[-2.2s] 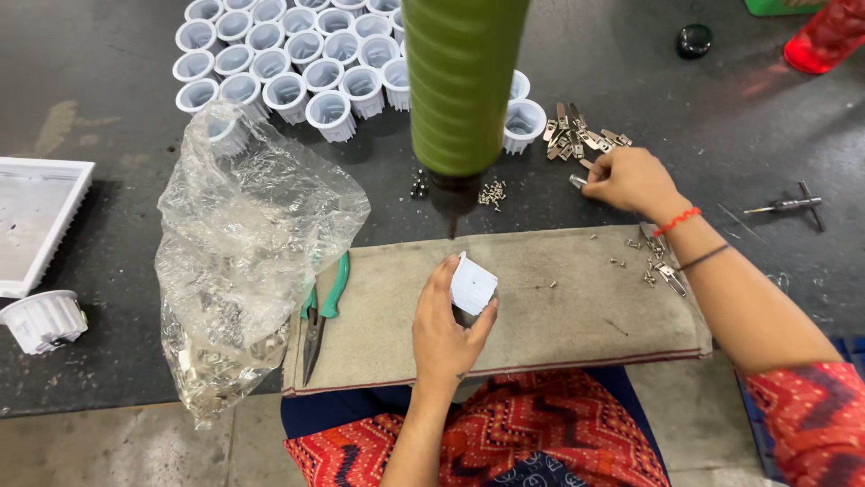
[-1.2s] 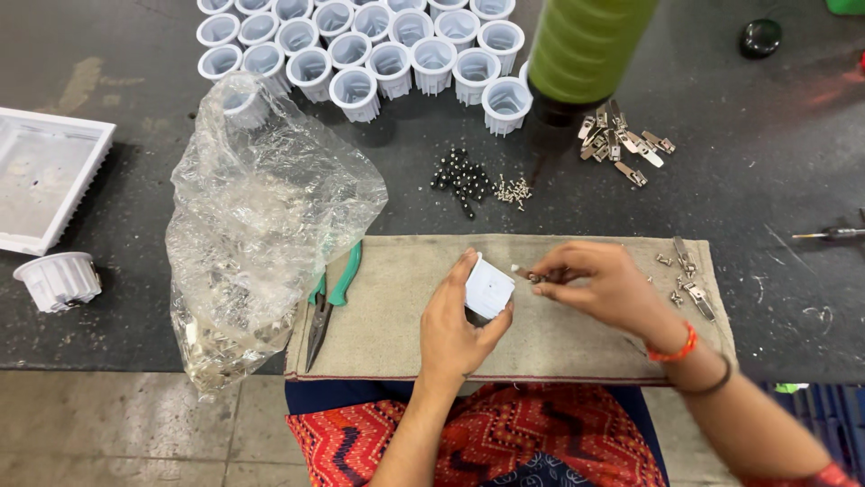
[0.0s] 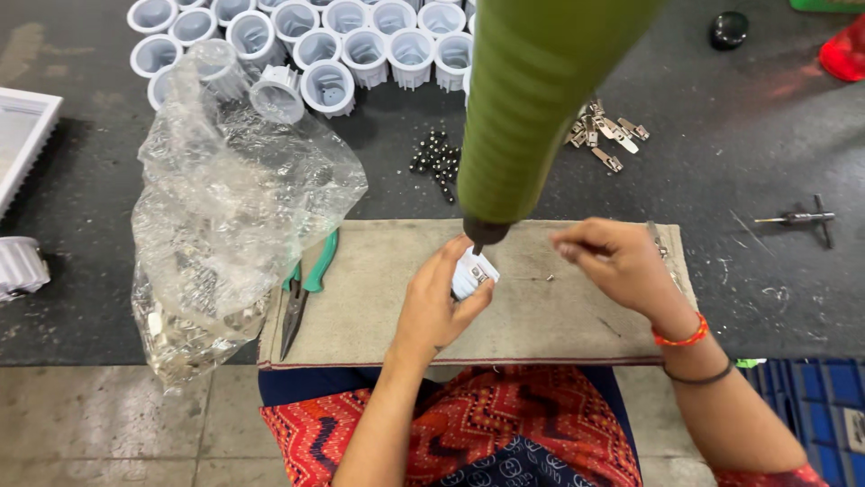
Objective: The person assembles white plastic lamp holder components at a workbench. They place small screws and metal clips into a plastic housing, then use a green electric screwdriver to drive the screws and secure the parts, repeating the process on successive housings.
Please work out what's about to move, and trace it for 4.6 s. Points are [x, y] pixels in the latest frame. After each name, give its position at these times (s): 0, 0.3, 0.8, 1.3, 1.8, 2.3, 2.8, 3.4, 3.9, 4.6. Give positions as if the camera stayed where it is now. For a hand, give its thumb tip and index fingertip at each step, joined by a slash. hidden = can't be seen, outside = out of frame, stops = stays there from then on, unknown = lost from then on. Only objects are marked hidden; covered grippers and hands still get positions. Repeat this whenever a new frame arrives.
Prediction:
green electric screwdriver: [530, 95] [530, 95] [530, 95] [530, 95] [530, 95] [530, 95] [530, 95] [592, 43] [580, 112] [523, 198]
white plastic lamp holder housing: [472, 275] [476, 263] [461, 252] [441, 252] [422, 258] [403, 272] [398, 307] [396, 302] [387, 276] [392, 255]
small metal clip: [480, 273] [482, 264] [466, 251] hidden hidden hidden [406, 305] [406, 300] [397, 275] [401, 255]
left hand: [489, 282]/[469, 238] [492, 273]/[471, 224] [477, 264]/[458, 214] [464, 266]/[444, 211] [445, 275]/[423, 221] [430, 288]/[406, 231] [421, 314]/[395, 268] [420, 313]/[393, 265] [410, 284]/[384, 238] [416, 265]/[391, 217]
right hand: [562, 254]/[553, 242] [554, 272]/[556, 264] [498, 258]/[500, 244] [463, 257]/[453, 244] [454, 271]/[432, 253] [451, 286]/[423, 271] [495, 257]/[474, 231] [461, 102]/outside [437, 167]/[471, 130] [462, 195]/[491, 162]

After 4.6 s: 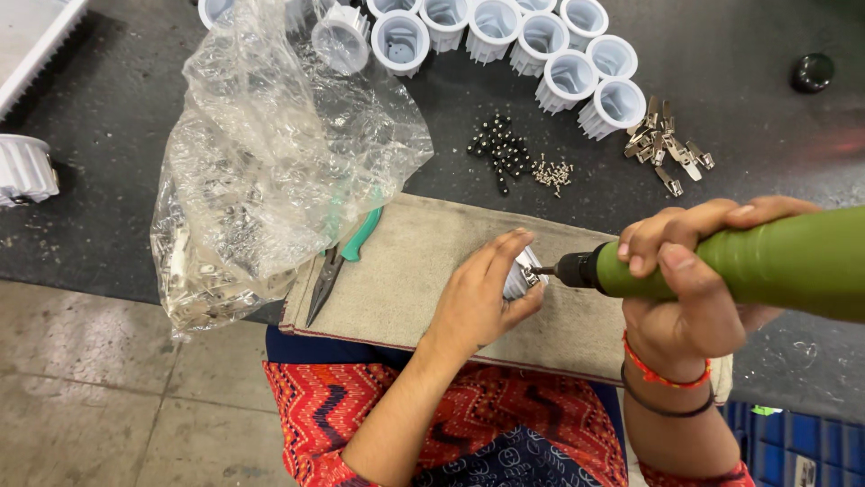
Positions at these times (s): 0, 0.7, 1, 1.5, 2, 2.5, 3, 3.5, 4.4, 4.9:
green electric screwdriver: [750, 261] [628, 157] [613, 90] outside outside outside outside outside outside outside
white plastic lamp holder housing: [522, 275] [505, 223] [519, 194] [541, 236] [846, 183] outside stops
white plastic lamp holder housing: [568, 81] [568, 81] [568, 81] [568, 81] [568, 81] [562, 101] [498, 269] [533, 278] [587, 276] [596, 275]
small metal clip: [528, 275] [510, 225] [522, 196] [547, 234] hidden hidden hidden hidden hidden hidden
left hand: [540, 288]/[527, 231] [519, 239]/[507, 184] [533, 210]/[519, 158] [555, 260]/[548, 192] [691, 175]/[703, 121] [657, 61]/[647, 44] [519, 239]/[518, 223] [609, 313]/[572, 246] [644, 304]/[585, 240] [620, 307]/[590, 231]
right hand: [687, 247]/[741, 218] [634, 207]/[679, 155] [657, 177]/[702, 125] [671, 190]/[696, 138] [818, 177]/[847, 161] outside unknown

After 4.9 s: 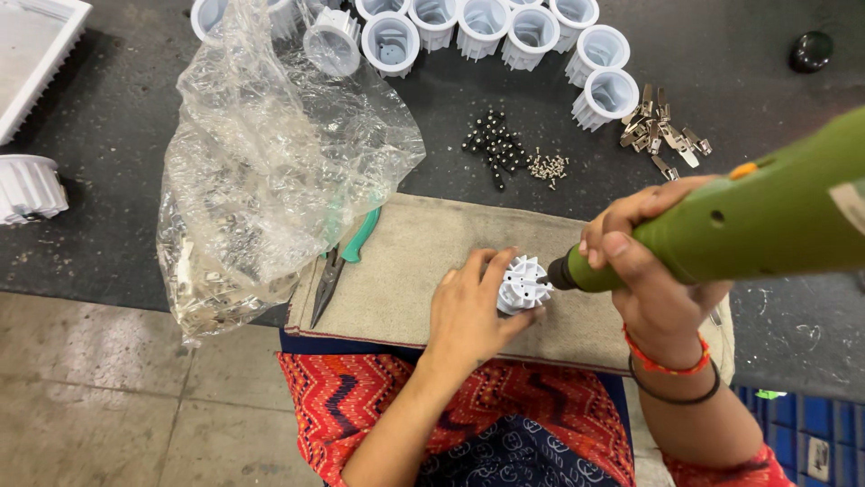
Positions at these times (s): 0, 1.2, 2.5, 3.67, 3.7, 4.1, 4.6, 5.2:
green electric screwdriver: [737, 221] [808, 114] [857, 184] [832, 225] [833, 226] [834, 233] [810, 232] [773, 227]
white plastic lamp holder housing: [522, 285] [520, 285] [549, 304] [547, 306] [548, 306] [548, 310] [540, 311] [532, 304]
left hand: [539, 312]/[510, 250] [477, 142]/[471, 123] [534, 300]/[537, 284] [540, 307]/[533, 293] [539, 309]/[533, 294] [534, 313]/[539, 296] [521, 313]/[532, 301] [528, 304]/[519, 296]
right hand: [612, 237]/[652, 214] [644, 201]/[696, 132] [678, 248]/[710, 208] [693, 262]/[710, 222] [693, 262]/[710, 222] [689, 269]/[709, 229] [666, 267]/[684, 227] [613, 253]/[652, 222]

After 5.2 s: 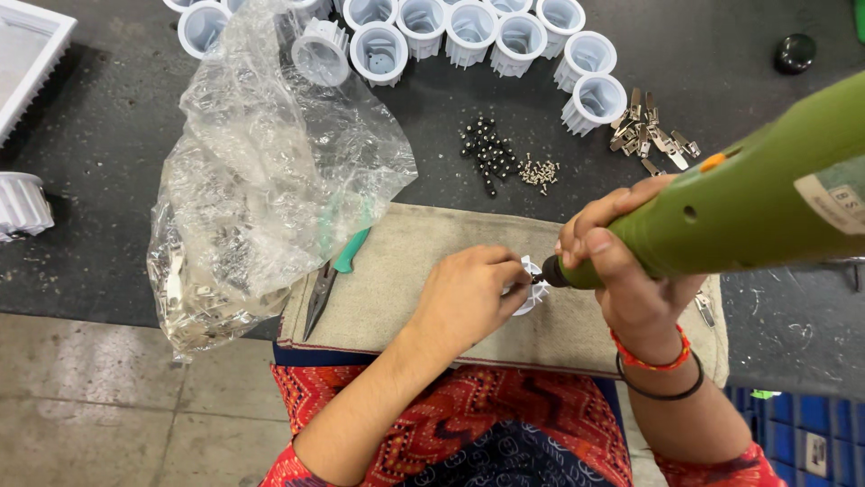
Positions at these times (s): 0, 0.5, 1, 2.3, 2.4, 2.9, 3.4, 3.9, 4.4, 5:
green electric screwdriver: [730, 210] [770, 230] [732, 238] [697, 140] [732, 143] outside [791, 213] [776, 207] [723, 163] [723, 163]
white plastic lamp holder housing: [528, 285] [514, 304] [513, 299] [521, 289] [526, 299] [522, 309] [518, 302] [506, 315] [509, 309] [512, 309]
small metal clip: hidden hidden hidden hidden hidden hidden hidden hidden [664, 180] [596, 248]
left hand: [524, 289]/[516, 282] [534, 319]/[512, 262] [536, 320]/[506, 262] [538, 312]/[510, 250] [541, 321]/[513, 256] [528, 325]/[524, 272] [521, 320]/[514, 273] [504, 335]/[507, 273] [517, 319]/[486, 256] [520, 320]/[484, 257]
right hand: [597, 236]/[630, 208] [640, 241]/[666, 210] [616, 247]/[642, 219] [555, 225]/[583, 179] [573, 224]/[600, 168] [649, 254]/[670, 221] [585, 262]/[610, 224] [574, 272]/[583, 225] [687, 173]/[673, 163] [603, 265]/[609, 251]

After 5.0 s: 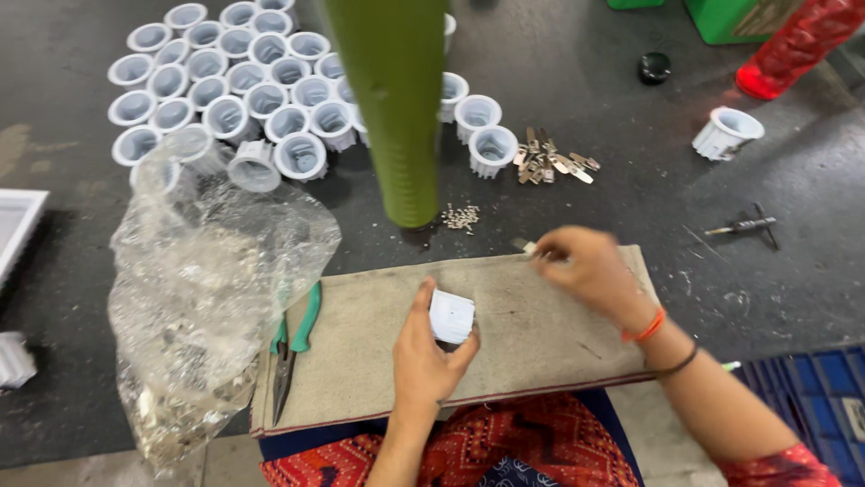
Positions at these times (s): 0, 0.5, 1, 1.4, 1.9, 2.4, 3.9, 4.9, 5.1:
white plastic lamp holder housing: [451, 318] [429, 341] [471, 330] [469, 326] [471, 323] [473, 314] [461, 319] stops
small metal clip: [528, 249] [509, 300] [514, 302] [478, 322] [479, 321] [480, 319] hidden [471, 322] [472, 322]
left hand: [474, 331]/[425, 281] [459, 356]/[410, 300] [495, 345]/[451, 290] [492, 350]/[454, 285] [495, 335]/[464, 281] [492, 327]/[473, 280] [483, 333]/[459, 281] stops
right hand: [539, 263]/[541, 249] [507, 313]/[510, 303] [520, 319]/[523, 297] [486, 340]/[483, 318] [486, 329]/[487, 316] [536, 240]/[533, 234] [480, 323]/[471, 314] [510, 318]/[478, 306] [586, 224]/[565, 203]

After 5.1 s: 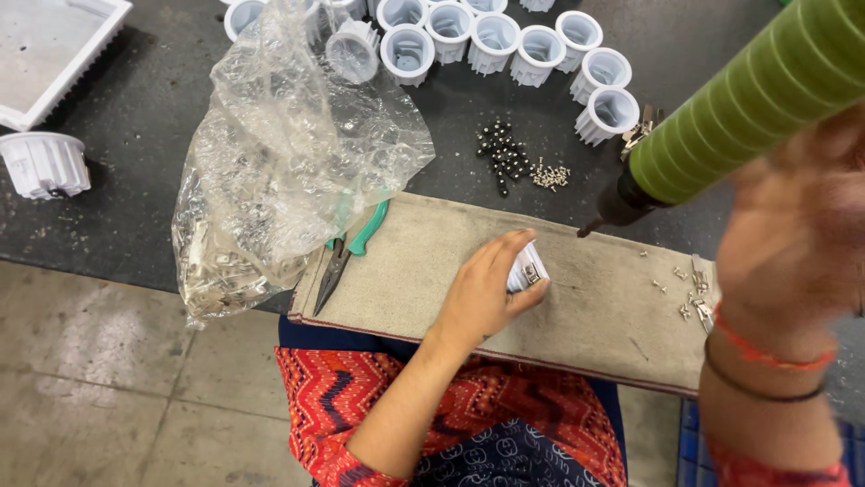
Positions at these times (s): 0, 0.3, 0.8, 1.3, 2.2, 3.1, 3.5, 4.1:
green electric screwdriver: [750, 101] [776, 132] [740, 239] [712, 234] [648, 210] [785, 212] [806, 203] [766, 196]
white plastic lamp holder housing: [526, 268] [525, 272] [517, 270] [515, 270] [513, 234] [503, 314] [531, 267] [541, 245]
small metal clip: [531, 273] [530, 275] [522, 274] [521, 275] [514, 238] hidden hidden hidden
left hand: [543, 285]/[528, 231] [543, 283]/[523, 232] [535, 283]/[517, 230] [535, 282]/[516, 230] [529, 252]/[506, 197] [525, 332]/[495, 259] [555, 289]/[531, 224] [559, 264]/[547, 207]
right hand: [736, 199]/[733, 167] [706, 147]/[750, 107] [670, 227]/[687, 221] [646, 219]/[663, 214] [618, 209]/[646, 182] [692, 223]/[719, 206] [656, 223]/[686, 200] [645, 208]/[677, 185]

